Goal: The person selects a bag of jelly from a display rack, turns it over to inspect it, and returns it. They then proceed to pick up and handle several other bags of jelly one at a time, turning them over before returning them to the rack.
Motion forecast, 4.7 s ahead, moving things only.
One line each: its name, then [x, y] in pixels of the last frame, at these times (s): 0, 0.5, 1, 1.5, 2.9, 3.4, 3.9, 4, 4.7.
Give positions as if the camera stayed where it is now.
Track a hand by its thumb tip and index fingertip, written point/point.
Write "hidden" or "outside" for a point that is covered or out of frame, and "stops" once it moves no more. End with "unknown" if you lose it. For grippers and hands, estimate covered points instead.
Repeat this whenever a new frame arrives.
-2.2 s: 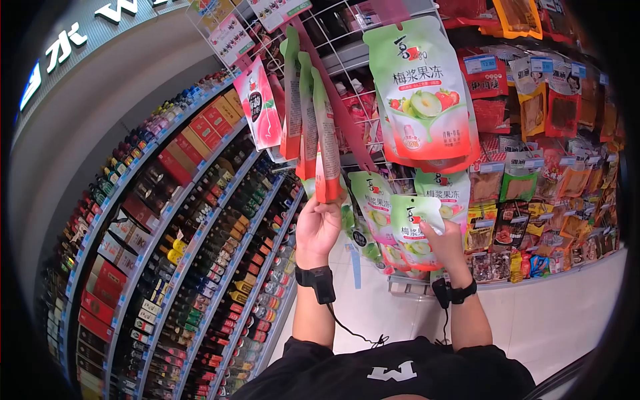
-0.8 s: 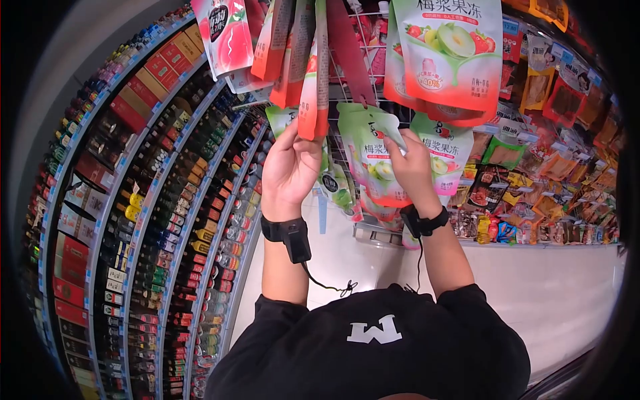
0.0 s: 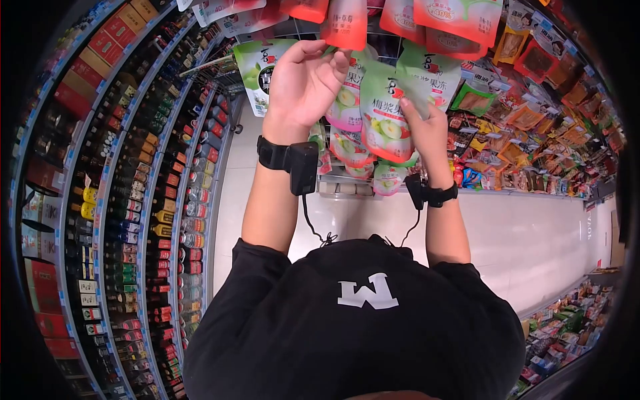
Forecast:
green and red plum jelly bag: [388, 118] [360, 105] [362, 93] [370, 90] [409, 206] [427, 202] [399, 147] [393, 142] [394, 84]
green and red plum jelly bag: [346, 22] [378, 30] [355, 16] [354, 30] hidden [375, 13] [383, 11] [381, 12] outside
green and red plum jelly bag: [308, 9] hidden hidden hidden hidden [330, 0] [330, 0] [330, 0] outside
left hand: [316, 39]/[333, 33] [326, 41]/[353, 38] [303, 42]/[323, 31] [309, 47]/[328, 41] [343, 183]/[347, 184] [347, 141]/[350, 133] [368, 46]/[377, 38] [357, 50]/[365, 39] [333, 51]/[322, 29]
right hand: [402, 102]/[403, 101] [365, 62]/[369, 63] [375, 60]/[374, 61] [387, 56]/[383, 55] [423, 202]/[422, 202] [442, 191]/[439, 191] [416, 127]/[417, 126] [413, 120]/[414, 118] [404, 58]/[413, 69]

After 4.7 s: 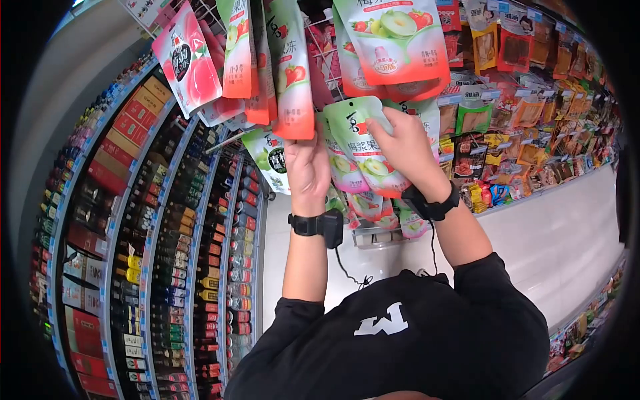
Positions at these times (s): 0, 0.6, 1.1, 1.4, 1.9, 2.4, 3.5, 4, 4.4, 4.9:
green and red plum jelly bag: [370, 148] [353, 139] [353, 138] [350, 136] [348, 135] [350, 139] [351, 148] [349, 139] stops
green and red plum jelly bag: [291, 72] [325, 98] [323, 98] [316, 98] [314, 99] [321, 94] [326, 105] [327, 90] [328, 90] [323, 88]
green and red plum jelly bag: [238, 42] [272, 33] [271, 31] [269, 49] [261, 39] [268, 35] [282, 44] [278, 39] [279, 42] [275, 52]
green and red plum jelly bag: [260, 75] [283, 97] [282, 98] [278, 99] [276, 101] [278, 102] [292, 93] [291, 96] [291, 97] [284, 98]
left hand: [312, 134]/[299, 116] [316, 106]/[289, 100] [314, 103]/[299, 93] [313, 100]/[305, 87] [312, 101]/[300, 87] [316, 93]/[312, 81] [321, 102]/[306, 89] [315, 92]/[303, 82] [311, 92]/[305, 83] [304, 88]/[307, 80]
right hand: [371, 122]/[384, 126] [339, 97]/[349, 100] [343, 95]/[350, 90] [344, 95]/[349, 87] [337, 93]/[345, 88] [334, 91]/[339, 87] [342, 103]/[347, 100] [338, 91]/[353, 85] [334, 90]/[350, 87] [332, 91]/[343, 87]

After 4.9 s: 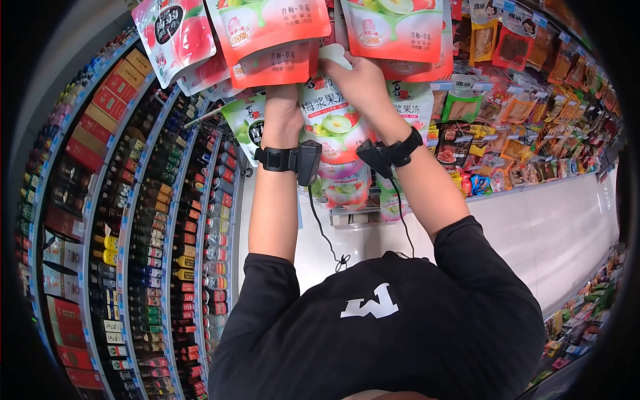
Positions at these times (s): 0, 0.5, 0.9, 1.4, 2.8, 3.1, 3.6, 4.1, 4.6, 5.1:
green and red plum jelly bag: [333, 115] [335, 116] [337, 116] [337, 124] [332, 128] stops
green and red plum jelly bag: [312, 60] [314, 60] [312, 60] [304, 81] [310, 94] [314, 99] [327, 62] [315, 44] [307, 54] [306, 70]
green and red plum jelly bag: [268, 15] [270, 17] [269, 16] [280, 12] outside outside outside outside outside outside
green and red plum jelly bag: [271, 66] [271, 68] [271, 67] [282, 61] [282, 58] [282, 58] [275, 62] [252, 27] [250, 23] [239, 20]
left hand: [294, 58]/[297, 50] [288, 57]/[296, 50] [284, 57]/[291, 50] [307, 76]/[295, 61] [294, 127]/[283, 108] [307, 131]/[292, 109] [245, 69]/[258, 56] [243, 62]/[267, 51] [240, 65]/[262, 50] [227, 70]/[254, 54]
right hand: [323, 62]/[335, 61] [325, 65]/[332, 62] [327, 65]/[335, 61] [332, 75]/[340, 73] [334, 107]/[342, 91] [318, 78]/[327, 59] [325, 15]/[324, 1] [318, 7]/[328, 1] [304, 8]/[316, 3] [308, 31]/[315, 25]

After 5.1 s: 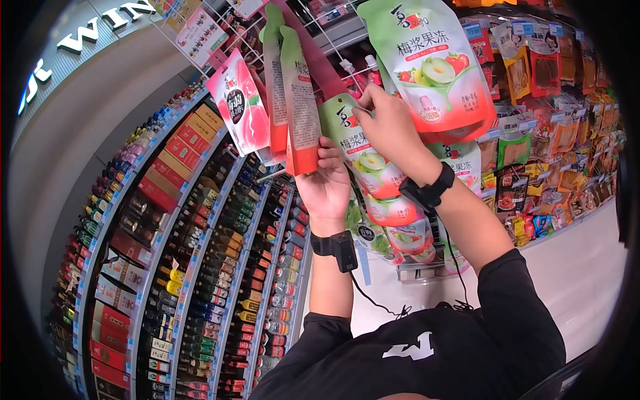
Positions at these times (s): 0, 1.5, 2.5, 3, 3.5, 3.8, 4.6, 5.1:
green and red plum jelly bag: [363, 148] [385, 95] [357, 97] [382, 98] [393, 86] [393, 88] [392, 92] [391, 94]
green and red plum jelly bag: [274, 85] [279, 87] [279, 75] [294, 80] [310, 74] stops
green and red plum jelly bag: [301, 105] [357, 104] [305, 101] [354, 104] [382, 104] [385, 111] [381, 117] [380, 120]
left hand: [297, 150]/[318, 136] [296, 91]/[271, 75] [285, 106]/[278, 117] [294, 107]/[290, 102] [288, 46]/[290, 43] [285, 48]/[288, 42] [287, 44]/[300, 40] [284, 44]/[294, 42]
right hand: [360, 112]/[365, 106] [311, 46]/[316, 48] [323, 46]/[324, 35] [318, 43]/[320, 33] [314, 38]/[311, 46] [314, 42]/[313, 45] [311, 37]/[308, 35] [312, 42]/[311, 38]

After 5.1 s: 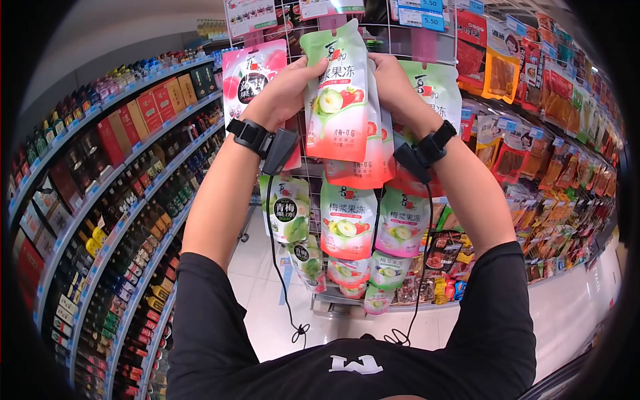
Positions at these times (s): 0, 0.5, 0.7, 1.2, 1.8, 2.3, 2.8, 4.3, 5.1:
green and red plum jelly bag: [368, 155] [369, 156] [370, 167] [369, 167] [358, 167] [360, 168] [356, 171] [358, 171] [366, 170]
right hand: [347, 70]/[345, 66] [344, 70]/[349, 60] [350, 73]/[352, 59] [348, 71]/[346, 66] [348, 66]/[345, 63] [350, 71]/[342, 72] [350, 61]/[360, 43] [344, 74]/[342, 68] [353, 57]/[351, 51]

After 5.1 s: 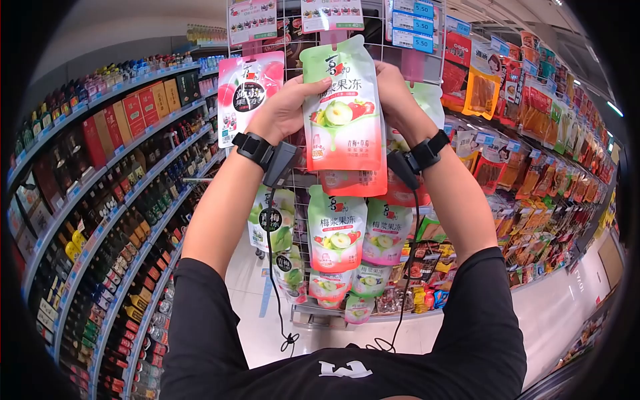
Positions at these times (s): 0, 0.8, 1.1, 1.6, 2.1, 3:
left hand: [331, 79]/[339, 78] [302, 80]/[323, 78] [305, 86]/[317, 79] [331, 81]/[331, 76] [314, 77]/[328, 81] [316, 99]/[321, 84]
right hand: [348, 73]/[346, 68] [355, 78]/[351, 81] [354, 80]/[350, 80] [356, 81]/[352, 81] [352, 85]/[349, 84] [351, 80]/[342, 80]

